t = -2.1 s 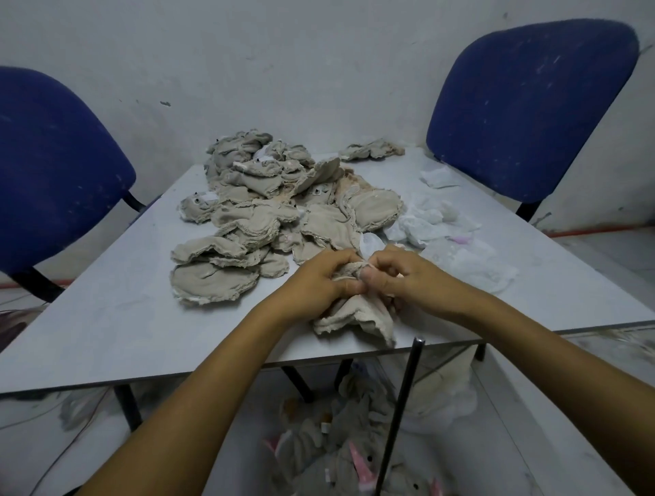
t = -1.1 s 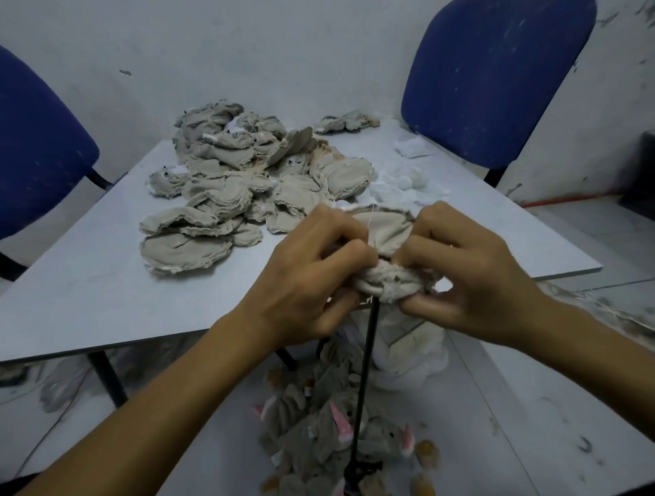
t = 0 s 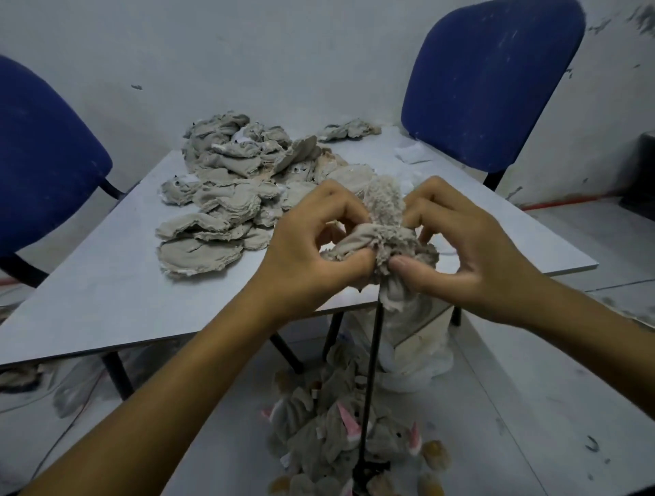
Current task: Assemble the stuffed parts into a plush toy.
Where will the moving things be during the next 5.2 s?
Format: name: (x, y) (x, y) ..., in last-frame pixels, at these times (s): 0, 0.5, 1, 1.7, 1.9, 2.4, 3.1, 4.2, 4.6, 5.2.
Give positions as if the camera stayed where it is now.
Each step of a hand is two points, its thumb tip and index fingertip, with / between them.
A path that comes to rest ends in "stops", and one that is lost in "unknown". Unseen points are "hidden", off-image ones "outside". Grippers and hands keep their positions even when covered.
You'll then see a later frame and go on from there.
grey plush toy skin with pink hat: (382, 241) (386, 265) (381, 313) (381, 242) (379, 240) (356, 249) (388, 268) (387, 287) (384, 317) (383, 321)
left hand: (379, 253)/(365, 238) (365, 271)/(368, 265) (364, 346)/(363, 338) (382, 229)/(372, 234) (381, 234)/(376, 232) (357, 231)/(351, 237) (357, 281)/(355, 287) (374, 309)/(375, 319) (376, 344)/(372, 351) (366, 352)/(373, 349)
right hand: (387, 257)/(401, 246) (395, 281)/(402, 272) (383, 342)/(395, 334) (379, 231)/(396, 229) (386, 216)/(392, 221) (364, 245)/(366, 251) (399, 286)/(405, 290) (383, 310)/(394, 307) (382, 351)/(377, 333) (384, 358)/(380, 349)

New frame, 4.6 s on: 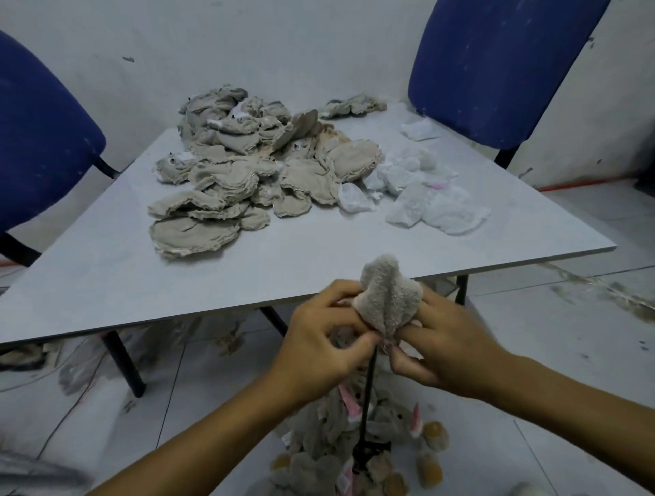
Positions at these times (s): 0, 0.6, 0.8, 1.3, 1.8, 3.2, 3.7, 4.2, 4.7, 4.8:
grey plush toy skin with pink hat: (387, 299) (386, 303) (392, 281) (374, 303) (384, 201) (348, 230) (372, 226) (347, 244) (374, 231) (374, 227)
left hand: (378, 327)/(374, 334) (368, 335)/(375, 332) (378, 313)/(374, 313) (372, 331)/(368, 328) (382, 219)/(371, 238) (357, 219)/(339, 212) (386, 241)/(372, 236) (351, 223)/(373, 225) (371, 236)/(371, 225) (372, 226)/(367, 221)
right hand: (385, 334)/(379, 315) (386, 342)/(382, 332) (393, 320)/(391, 313) (384, 336)/(392, 337) (400, 225)/(408, 245) (351, 240)/(357, 225) (376, 220)/(379, 229) (376, 265)/(357, 233) (380, 232)/(390, 239) (376, 226)/(391, 238)

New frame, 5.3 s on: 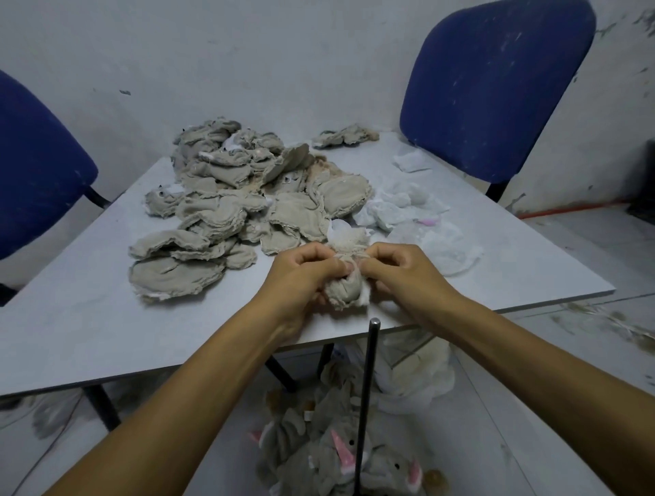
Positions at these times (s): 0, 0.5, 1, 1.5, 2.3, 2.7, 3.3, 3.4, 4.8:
grey plush toy skin with pink hat: (348, 271) (345, 267) (345, 268) (339, 267) (349, 271) (334, 277) (343, 270) (340, 276) (342, 270)
left hand: (348, 270)/(340, 268) (340, 265)/(334, 265) (336, 268)/(333, 270) (334, 269)/(328, 265) (354, 301)/(345, 277) (330, 273)/(329, 267) (341, 272)/(334, 269) (338, 269)/(329, 267) (327, 270)/(329, 269)
right hand: (352, 264)/(358, 276) (346, 273)/(362, 282) (336, 263)/(355, 278) (344, 264)/(349, 270) (354, 272)/(360, 275) (345, 293)/(333, 277) (345, 274)/(358, 281) (343, 274)/(356, 279) (337, 270)/(351, 280)

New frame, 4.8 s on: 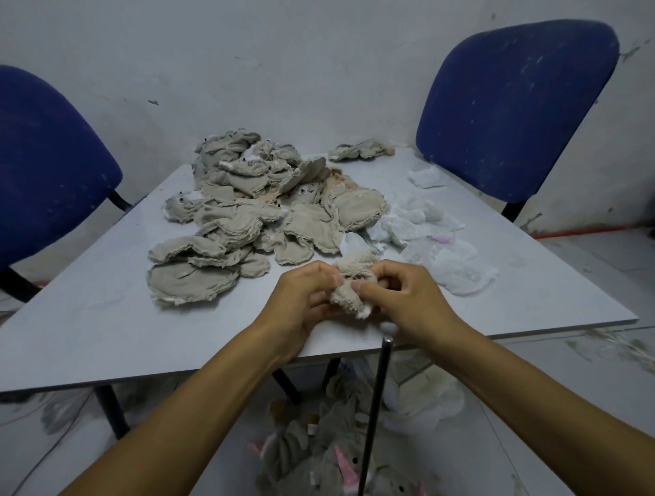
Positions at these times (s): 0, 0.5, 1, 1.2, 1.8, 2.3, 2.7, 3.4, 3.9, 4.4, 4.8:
grey plush toy skin with pink hat: (354, 283) (355, 279) (354, 277) (355, 273) (356, 277) (349, 278) (351, 280) (346, 277) (339, 276) (348, 275) (354, 273)
left hand: (339, 283)/(342, 282) (350, 294)/(345, 285) (339, 282)/(337, 281) (342, 280)/(339, 282) (353, 292)/(348, 290) (342, 302)/(339, 291) (337, 285)/(337, 291) (339, 288)/(334, 291) (339, 285)/(334, 286) (346, 286)/(340, 294) (389, 319)/(381, 311)
right hand: (350, 283)/(363, 294) (355, 271)/(352, 287) (350, 277)/(361, 292) (351, 284)/(364, 295) (353, 281)/(362, 291) (347, 298)/(357, 298) (348, 292)/(360, 297) (348, 281)/(354, 291) (342, 303)/(347, 295) (349, 279)/(359, 294) (365, 279)/(373, 287)

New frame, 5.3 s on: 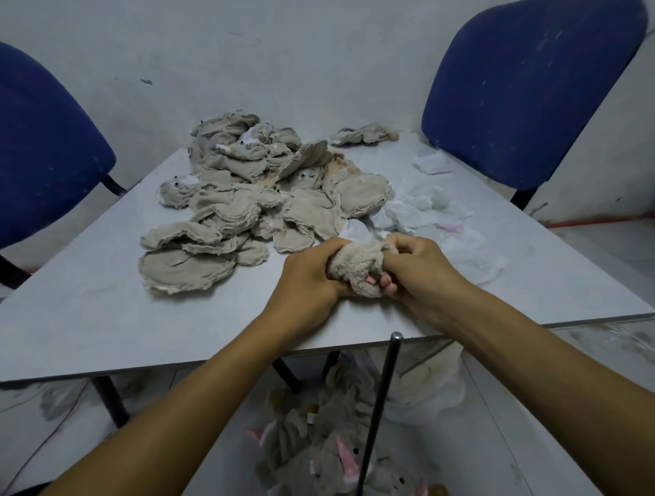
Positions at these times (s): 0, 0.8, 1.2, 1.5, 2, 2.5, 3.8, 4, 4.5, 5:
grey plush toy skin with pink hat: (362, 267) (349, 245) (361, 256) (350, 267) (362, 225) (364, 240) (390, 333) (385, 347) (380, 357) (377, 348)
left hand: (370, 289)/(364, 253) (295, 259)/(307, 253) (349, 242)/(357, 253) (348, 254)/(343, 225) (358, 248)/(336, 208) (350, 248)/(348, 230) (369, 377)/(355, 366) (379, 355)/(370, 288) (355, 368)/(358, 354) (363, 353)/(338, 353)
right hand: (375, 262)/(377, 259) (425, 222)/(418, 224) (393, 231)/(406, 214) (376, 215)/(372, 202) (348, 234)/(373, 219) (381, 243)/(389, 242) (388, 388)/(380, 380) (386, 387)/(382, 381) (397, 388)/(400, 347) (389, 374)/(401, 339)

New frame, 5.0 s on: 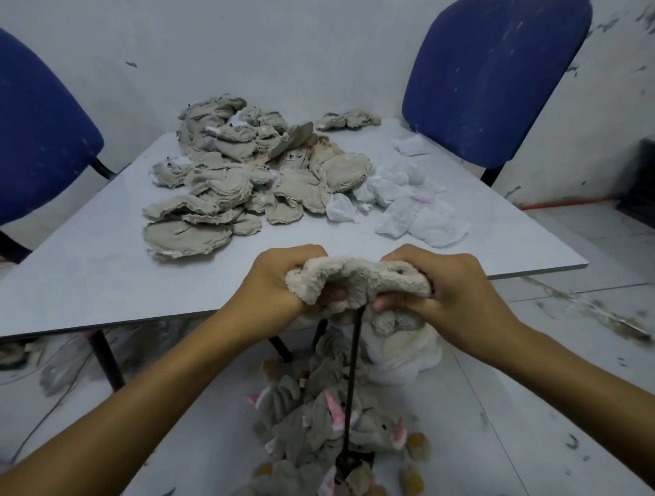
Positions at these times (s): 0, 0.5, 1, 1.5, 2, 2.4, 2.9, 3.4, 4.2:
grey plush toy skin with pink hat: (358, 286) (375, 298) (370, 314) (372, 311) (369, 304) (361, 316) (353, 311) (356, 315) (359, 313)
left hand: (347, 292)/(327, 291) (356, 311)/(381, 240) (359, 316)/(348, 307) (371, 316)/(367, 290) (347, 325)/(355, 302) (354, 320)/(337, 306) (344, 329)/(351, 313) (342, 343)/(337, 336) (362, 310)/(349, 302)
right hand: (368, 303)/(378, 280) (370, 303)/(375, 280) (359, 325)/(377, 320) (361, 310)/(376, 272) (369, 300)/(384, 272) (366, 327)/(371, 299) (369, 327)/(368, 296) (361, 323)/(366, 310) (366, 327)/(367, 311)

